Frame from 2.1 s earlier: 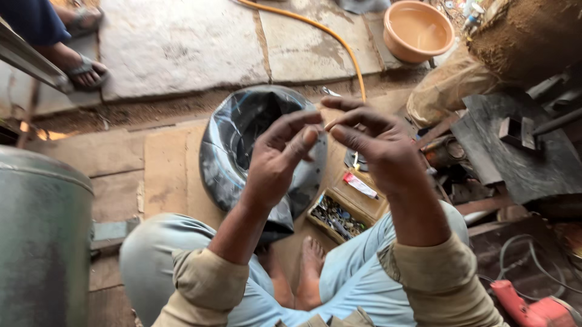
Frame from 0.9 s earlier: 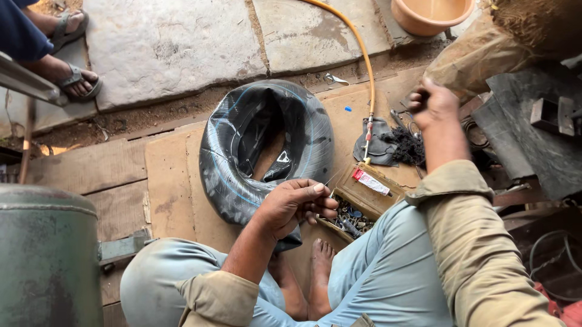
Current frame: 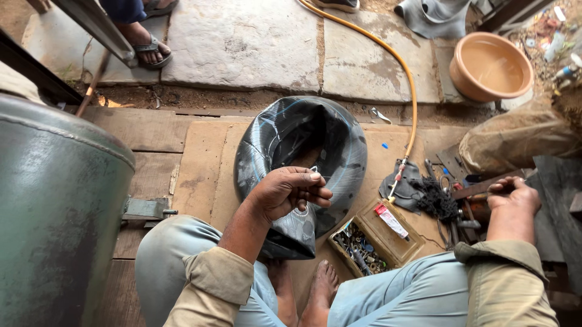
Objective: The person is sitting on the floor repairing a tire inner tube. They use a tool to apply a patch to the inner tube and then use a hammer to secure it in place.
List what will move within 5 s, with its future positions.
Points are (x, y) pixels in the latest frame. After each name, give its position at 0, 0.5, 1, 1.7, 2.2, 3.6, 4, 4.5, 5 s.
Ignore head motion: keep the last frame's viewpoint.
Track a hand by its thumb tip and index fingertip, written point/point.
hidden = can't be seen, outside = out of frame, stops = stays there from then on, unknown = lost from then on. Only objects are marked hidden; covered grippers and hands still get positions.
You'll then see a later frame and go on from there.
sewing needle with white thread: (418, 180) (355, 155) (312, 162) (383, 177) (385, 177) (368, 181) (364, 177) stops
left hand: (315, 175)/(319, 182) (232, 131)/(238, 131) (187, 121)/(196, 131) (269, 170)/(267, 176) (276, 169)/(270, 173) (264, 174)/(271, 160) (249, 165)/(254, 154) (253, 167)/(253, 167) (248, 170)/(247, 170)
right hand: (519, 172)/(516, 171) (455, 154)/(450, 156) (418, 181)/(411, 186) (504, 166)/(498, 168) (502, 167)/(496, 170) (471, 174)/(469, 175) (481, 175)/(479, 177) (485, 173)/(480, 174) (481, 172)/(475, 174)

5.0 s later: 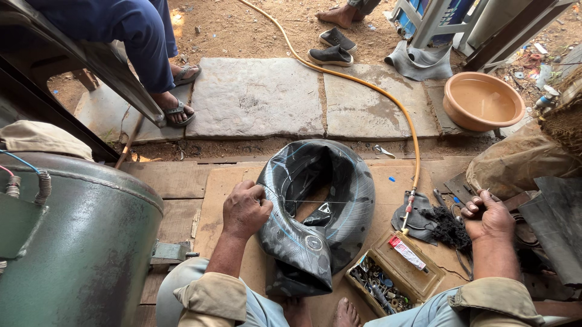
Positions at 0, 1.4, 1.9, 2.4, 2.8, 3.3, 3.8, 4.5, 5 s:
sewing needle with white thread: (371, 203) (351, 239) (350, 225) (365, 211) (411, 213) (409, 204) (348, 224) (350, 212) (419, 211)
left hand: (263, 202)/(262, 202) (156, 176)/(160, 176) (336, 224)/(330, 193) (350, 227)/(352, 231) (332, 229)/(332, 231) (283, 207)/(280, 208) (346, 229)/(338, 196) (350, 218)/(354, 210) (330, 236)/(326, 238)
right hand: (486, 189)/(480, 191) (361, 238)/(356, 242) (365, 223)/(357, 222) (397, 196)/(391, 196) (507, 183)/(502, 183) (542, 198)/(536, 196) (365, 213)/(358, 213) (355, 209)/(350, 206) (526, 177)/(518, 174)

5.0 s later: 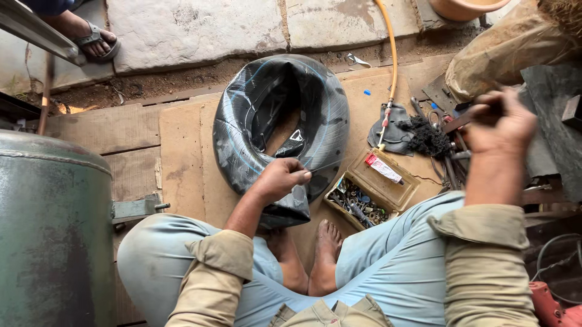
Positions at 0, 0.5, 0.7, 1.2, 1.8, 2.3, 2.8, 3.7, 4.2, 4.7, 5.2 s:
sewing needle with white thread: (400, 136) (420, 135) (418, 132) (373, 137) (317, 152) (316, 148) (306, 146) (319, 148) (327, 152) (327, 151) (322, 148)
left hand: (309, 174)/(306, 177) (284, 161)/(279, 162) (286, 163)/(281, 163) (290, 155)/(294, 160) (306, 155)/(307, 160) (306, 148)/(311, 155) (293, 136)/(298, 133) (315, 155)/(310, 161) (324, 164)/(314, 163) (321, 158)/(312, 154) (304, 153)/(304, 148)
right hand: (513, 85)/(505, 83) (550, 106)/(546, 106) (545, 98)/(541, 98) (479, 94)/(476, 97) (328, 146)/(324, 148) (325, 145)/(320, 146) (318, 152)/(312, 152) (329, 141)/(324, 141) (334, 143)/(330, 144) stops

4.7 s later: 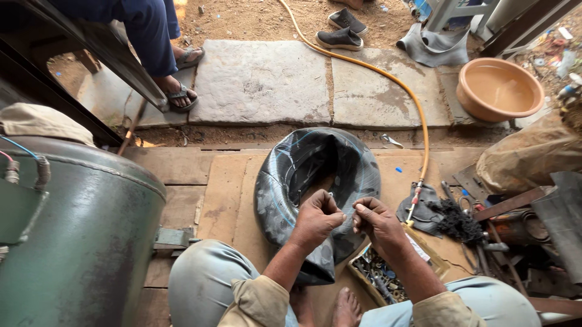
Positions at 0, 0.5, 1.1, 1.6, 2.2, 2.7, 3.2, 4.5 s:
sewing needle with white thread: (350, 211) (346, 207) (343, 210) (347, 203) (345, 215) (342, 210) (338, 211) (386, 191)
left hand: (344, 216)/(335, 211) (329, 209)/(329, 203) (323, 213)/(323, 213) (319, 206)/(317, 206) (337, 222)/(337, 222) (323, 210)/(324, 208) (318, 211)/(318, 211) (268, 192)/(261, 188)
right hand: (360, 206)/(356, 205) (361, 205)/(356, 203) (360, 206)/(355, 205) (368, 202)/(366, 201) (355, 212)/(352, 212) (357, 212)/(354, 212) (349, 212)/(346, 211) (518, 184)/(516, 184)

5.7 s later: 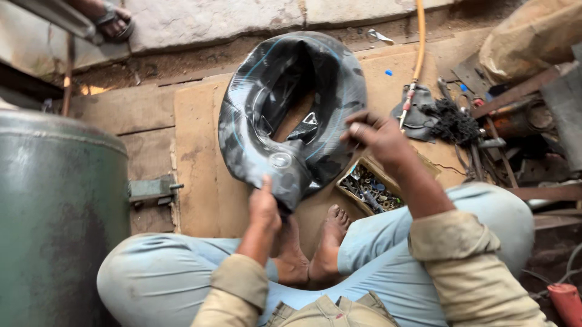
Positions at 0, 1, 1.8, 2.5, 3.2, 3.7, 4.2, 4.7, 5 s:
black rubber inner tube: (292, 116) (282, 122) (281, 124) (280, 127) (273, 135) stops
sewing needle with white thread: (348, 130) (285, 170) (280, 170) (285, 178) (277, 184) (276, 184) (274, 182) (276, 182) (281, 179)
left hand: (263, 175)/(275, 175) (272, 189)/(269, 176) (272, 190)/(268, 178) (271, 193)/(269, 181) (251, 180)/(257, 177) (251, 181)/(255, 177) (259, 180)/(261, 180) (253, 180)/(256, 177) (264, 193)/(260, 181)
right hand: (353, 127)/(347, 122) (291, 168)/(287, 166) (285, 171)/(282, 168) (291, 179)/(288, 179) (283, 184)/(279, 184) (281, 183)/(278, 183) (278, 181)/(275, 180) (282, 181)/(281, 181) (285, 178)/(285, 179)

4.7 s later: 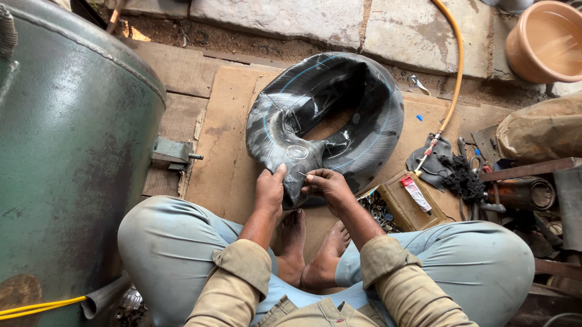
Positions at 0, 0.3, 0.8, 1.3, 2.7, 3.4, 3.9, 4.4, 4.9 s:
sewing needle with white thread: (304, 174) (307, 173) (304, 172) (299, 172) (338, 79) (348, 77) (314, 169) (327, 162) (314, 172)
left hand: (284, 165)/(286, 163) (291, 180)/(289, 168) (293, 181)/(294, 175) (294, 183)/(295, 174) (292, 179)/(290, 170) (290, 181)/(288, 167) (294, 181)/(292, 170) stops
right hand: (310, 175)/(308, 175) (312, 173)/(311, 174) (309, 174)/(309, 175) (301, 175)/(303, 170) outside (412, 23)/(403, 24) (317, 171)/(315, 168) (332, 160)/(330, 157) (319, 175)/(319, 172)

